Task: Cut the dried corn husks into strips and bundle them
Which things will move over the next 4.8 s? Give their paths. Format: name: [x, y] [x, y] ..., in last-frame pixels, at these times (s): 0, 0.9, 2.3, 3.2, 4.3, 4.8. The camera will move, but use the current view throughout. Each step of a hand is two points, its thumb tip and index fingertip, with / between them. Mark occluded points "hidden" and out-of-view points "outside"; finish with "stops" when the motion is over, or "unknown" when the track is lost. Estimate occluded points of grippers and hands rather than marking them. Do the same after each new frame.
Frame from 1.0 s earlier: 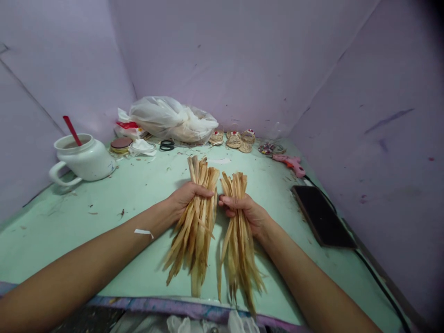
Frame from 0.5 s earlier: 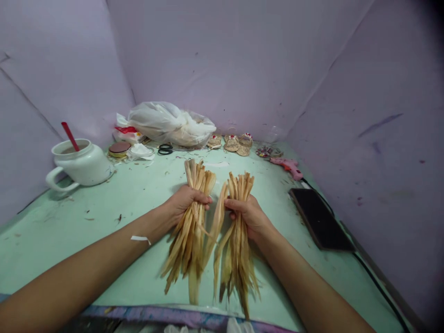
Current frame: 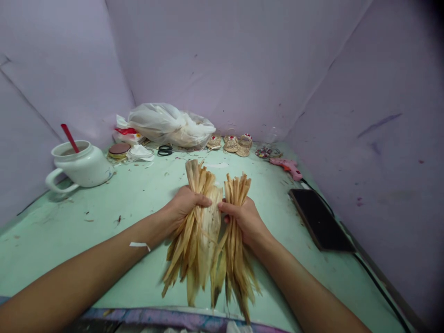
bundle of dried corn husk strips: [194, 224] [196, 227] [195, 225] [195, 227] [173, 198] [194, 220]
bundle of dried corn husk strips: [234, 235] [231, 237] [233, 233] [231, 235] [290, 200] [230, 236]
left hand: [216, 204]/[216, 195] [214, 209]/[219, 197] [217, 208]/[220, 195] [215, 211]/[219, 196] [191, 182]/[191, 183] [213, 203]/[218, 195]
right hand: [218, 204]/[223, 202] [218, 210]/[222, 207] [218, 207]/[222, 204] [215, 211]/[218, 205] [293, 177]/[297, 174] [213, 213]/[211, 202]

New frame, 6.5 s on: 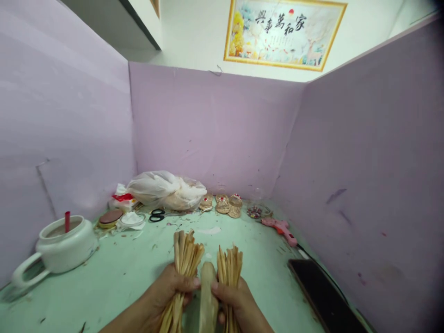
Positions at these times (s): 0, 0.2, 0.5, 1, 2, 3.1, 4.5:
bundle of dried corn husk strips: [179, 294] [182, 292] [184, 310] [182, 329] [165, 301] [187, 332] [181, 332]
bundle of dried corn husk strips: [227, 301] [226, 299] [229, 322] outside [257, 315] outside [231, 329]
left hand: [201, 279]/[199, 281] [204, 283]/[207, 283] [210, 295]/[212, 284] [205, 301]/[204, 290] [185, 269]/[186, 261] [207, 302]/[214, 292] [209, 305]/[213, 293]

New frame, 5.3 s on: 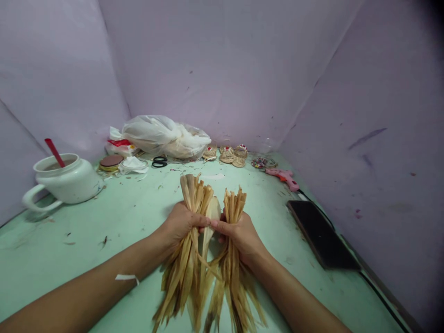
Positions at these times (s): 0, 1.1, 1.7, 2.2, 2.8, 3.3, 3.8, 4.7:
bundle of dried corn husk strips: [189, 240] hidden [190, 232] [193, 237] [189, 241] [189, 242] [180, 235] [194, 245]
bundle of dried corn husk strips: [232, 252] [303, 224] [237, 244] [238, 242] [237, 250] [233, 249] [242, 244] [231, 250]
right hand: [210, 222]/[215, 221] [297, 191]/[301, 185] [221, 223]/[223, 216] [225, 208]/[227, 210] [219, 218]/[226, 213] [215, 215]/[224, 218] [228, 208]/[233, 203] [218, 215]/[216, 215]

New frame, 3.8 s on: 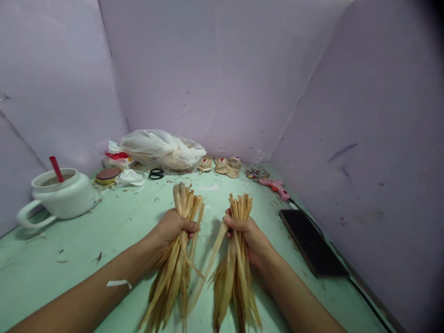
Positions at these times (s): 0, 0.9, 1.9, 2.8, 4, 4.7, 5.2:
bundle of dried corn husk strips: [178, 248] [191, 257] [188, 253] [188, 253] [189, 258] [186, 252] [178, 241]
bundle of dried corn husk strips: [237, 254] [227, 262] [236, 257] [233, 260] [230, 267] [231, 262] [297, 247]
left hand: [202, 230]/[198, 228] [215, 238]/[213, 234] [207, 232]/[208, 234] [209, 233]/[213, 223] [211, 237]/[212, 220] [206, 231]/[207, 221] [196, 220]/[193, 216]
right hand: [223, 219]/[228, 215] [214, 226]/[212, 227] [223, 216]/[222, 222] [217, 228]/[220, 223] [210, 238]/[214, 231] [217, 231]/[221, 224] [292, 202]/[285, 191]

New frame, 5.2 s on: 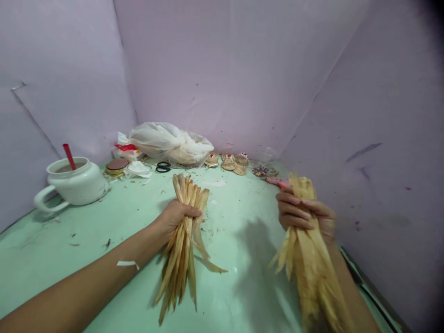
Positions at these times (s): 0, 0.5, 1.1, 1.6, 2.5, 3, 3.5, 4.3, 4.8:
bundle of dried corn husk strips: [183, 233] [194, 250] [193, 253] [194, 253] [186, 241] [191, 248] [191, 250] [178, 237] [189, 239]
bundle of dried corn husk strips: [309, 248] [238, 261] [236, 264] [235, 263] [305, 257] [242, 260] [237, 260] [310, 253] [237, 259]
left hand: [201, 213]/[198, 209] [215, 233]/[217, 219] [217, 235]/[218, 221] [219, 239]/[221, 226] [204, 219]/[203, 218] [210, 229]/[210, 225] [216, 233]/[216, 226] [203, 218]/[201, 216] [203, 218]/[217, 214]
right hand: [306, 202]/[298, 190] [215, 230]/[218, 227] [216, 234]/[216, 224] [219, 239]/[212, 222] [309, 209]/[290, 182] [229, 221]/[232, 217] [220, 228]/[223, 225] [300, 204]/[298, 199] [222, 226]/[222, 219]

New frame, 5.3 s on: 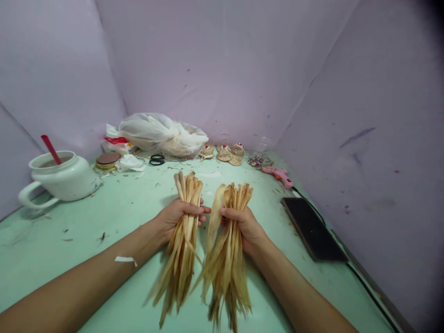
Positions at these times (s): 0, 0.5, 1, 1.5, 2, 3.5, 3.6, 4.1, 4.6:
bundle of dried corn husk strips: [185, 232] [187, 232] [193, 238] [187, 238] [186, 237] [189, 239] [189, 239] [191, 241] [183, 231]
left hand: [203, 213]/[206, 207] [203, 213]/[208, 203] [209, 223]/[215, 211] [209, 218]/[209, 212] [207, 220]/[208, 213] [207, 222]/[212, 211] [208, 222]/[212, 212] [210, 225]/[214, 219] [203, 213]/[204, 208]
right hand: [219, 211]/[219, 205] [232, 206]/[230, 202] [212, 214]/[217, 214] [214, 215]/[215, 213] [213, 212]/[216, 211] [209, 218]/[212, 213] [208, 218]/[212, 215] [210, 223]/[213, 220] [228, 212]/[229, 207]

